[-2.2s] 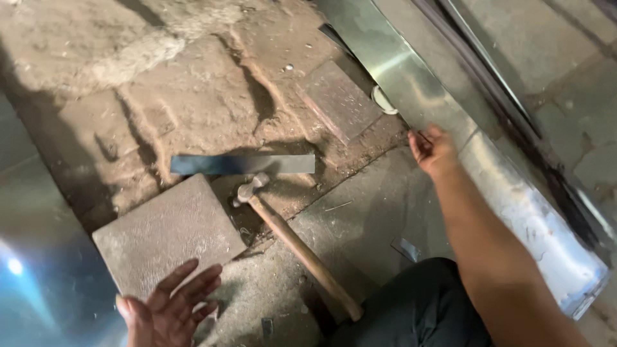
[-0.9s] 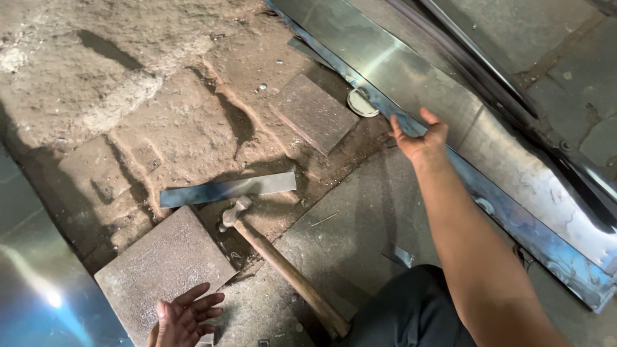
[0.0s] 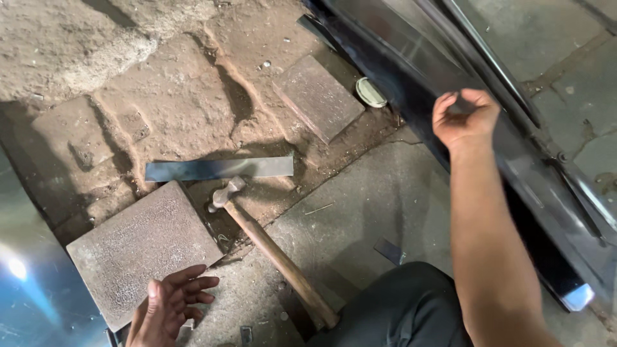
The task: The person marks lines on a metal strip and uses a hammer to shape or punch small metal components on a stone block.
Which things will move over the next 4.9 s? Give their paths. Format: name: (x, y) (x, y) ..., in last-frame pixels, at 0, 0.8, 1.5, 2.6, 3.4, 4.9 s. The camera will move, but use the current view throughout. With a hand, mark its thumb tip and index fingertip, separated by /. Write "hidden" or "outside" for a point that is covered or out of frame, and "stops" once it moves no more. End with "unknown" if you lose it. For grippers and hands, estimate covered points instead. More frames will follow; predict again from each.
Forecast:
small rectangular metal piece: (389, 251) (389, 251) (389, 251) (389, 251) (394, 241) (281, 298)
long narrow shiny metal sheet: (453, 82) (339, 88) stops
left hand: (154, 274)/(199, 270) (239, 248)/(239, 243) (232, 257)/(227, 248) (258, 317)/(238, 285) (248, 335)/(234, 281) (273, 295)/(261, 268)
right hand: (467, 88)/(450, 90) (371, 189)/(385, 163) (506, 233)/(512, 232) (395, 241)/(399, 223) (406, 241)/(399, 214) (311, 251)/(309, 243)

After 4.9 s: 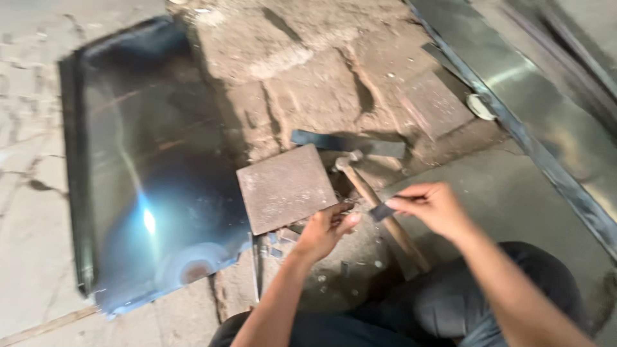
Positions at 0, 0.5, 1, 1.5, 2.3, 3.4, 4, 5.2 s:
wooden-handled ball-peen hammer: (380, 210) (385, 188) (359, 198) (339, 201) (341, 200) (341, 199) (340, 204) (343, 199)
small rectangular metal piece: (382, 210) (292, 165) (293, 176) (294, 176) stops
left hand: (364, 221)/(352, 206) (300, 167)/(296, 162) (295, 183)/(291, 179) (291, 180)/(292, 179) stops
right hand: (397, 205)/(394, 201) (377, 207)/(395, 179) (356, 211)/(353, 201) (338, 215)/(338, 188) (338, 212)/(339, 187) (341, 212)/(341, 186) stops

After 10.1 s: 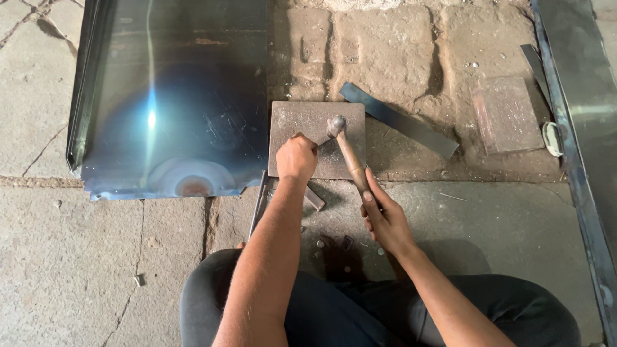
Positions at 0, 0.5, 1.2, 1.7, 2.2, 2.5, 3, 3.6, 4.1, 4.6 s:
wooden-handled ball-peen hammer: (362, 183) (360, 183) (358, 185) (358, 185) (360, 183) (366, 180) (372, 174) (358, 179) (357, 185) (360, 185)
left hand: (317, 149)/(316, 148) (316, 147)/(313, 147) (314, 147)/(311, 148) (314, 149)/(314, 148) (314, 148)/(311, 149) (320, 151)/(318, 147) (317, 145)/(287, 149) (315, 153)/(295, 157) (316, 155)/(288, 151) (316, 156)/(293, 159)
right hand: (364, 197)/(368, 172) (361, 198)/(365, 172) (360, 199)/(363, 173) (361, 199)/(364, 173) (364, 197)/(367, 171) (370, 194)/(373, 169) (376, 188)/(380, 165) (361, 196)/(363, 171) stops

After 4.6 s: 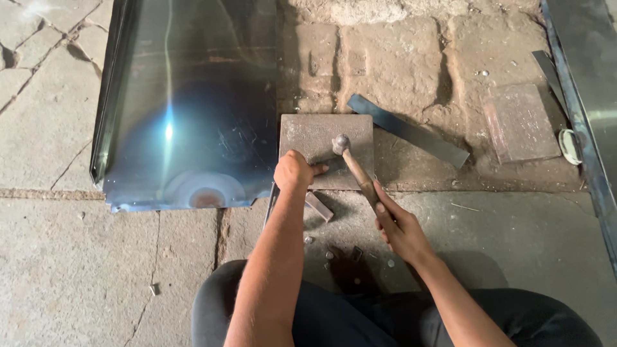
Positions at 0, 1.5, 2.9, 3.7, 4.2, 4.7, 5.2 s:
wooden-handled ball-peen hammer: (371, 195) (383, 192) (456, 234) stops
small rectangular metal piece: (329, 166) (331, 166) (333, 172) (381, 188) (394, 196) (394, 182) (354, 166)
left hand: (326, 166)/(304, 170) (325, 173)/(303, 168) (339, 184)/(328, 166) (386, 184)/(382, 182) (390, 196)/(397, 195) (374, 159)/(371, 140) (361, 170)/(355, 163)
right hand: (375, 205)/(374, 182) (389, 208)/(387, 184) (414, 204)/(424, 187) (382, 213)/(381, 200) (408, 197)/(396, 195) (407, 200)/(408, 189) (398, 200)/(399, 191)

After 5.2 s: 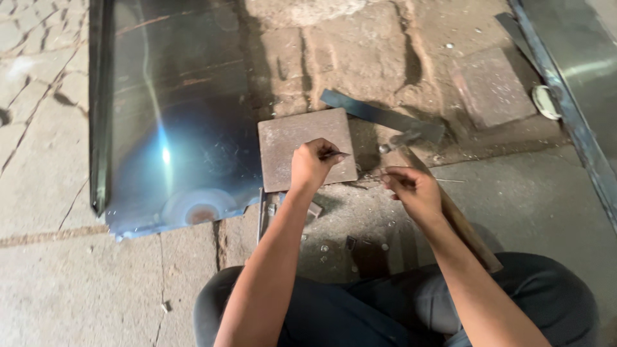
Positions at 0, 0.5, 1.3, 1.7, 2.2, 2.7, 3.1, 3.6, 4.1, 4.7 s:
wooden-handled ball-peen hammer: (443, 202) (442, 194) (367, 188) (362, 194) (362, 190) (363, 188) (360, 188) (359, 187) (360, 192) (360, 193)
small rectangular metal piece: (335, 155) (316, 150) stops
left hand: (343, 157)/(336, 152) (324, 155)/(317, 148) (319, 154)/(313, 148) stops
right hand: (384, 179)/(385, 171) (413, 197)/(439, 165) (362, 184)/(362, 182) (352, 185)/(354, 182) (354, 186)/(354, 181) (357, 184)/(357, 183) (354, 184)/(354, 179) (353, 185)/(354, 178) (351, 187)/(352, 183) (349, 188)/(351, 182)

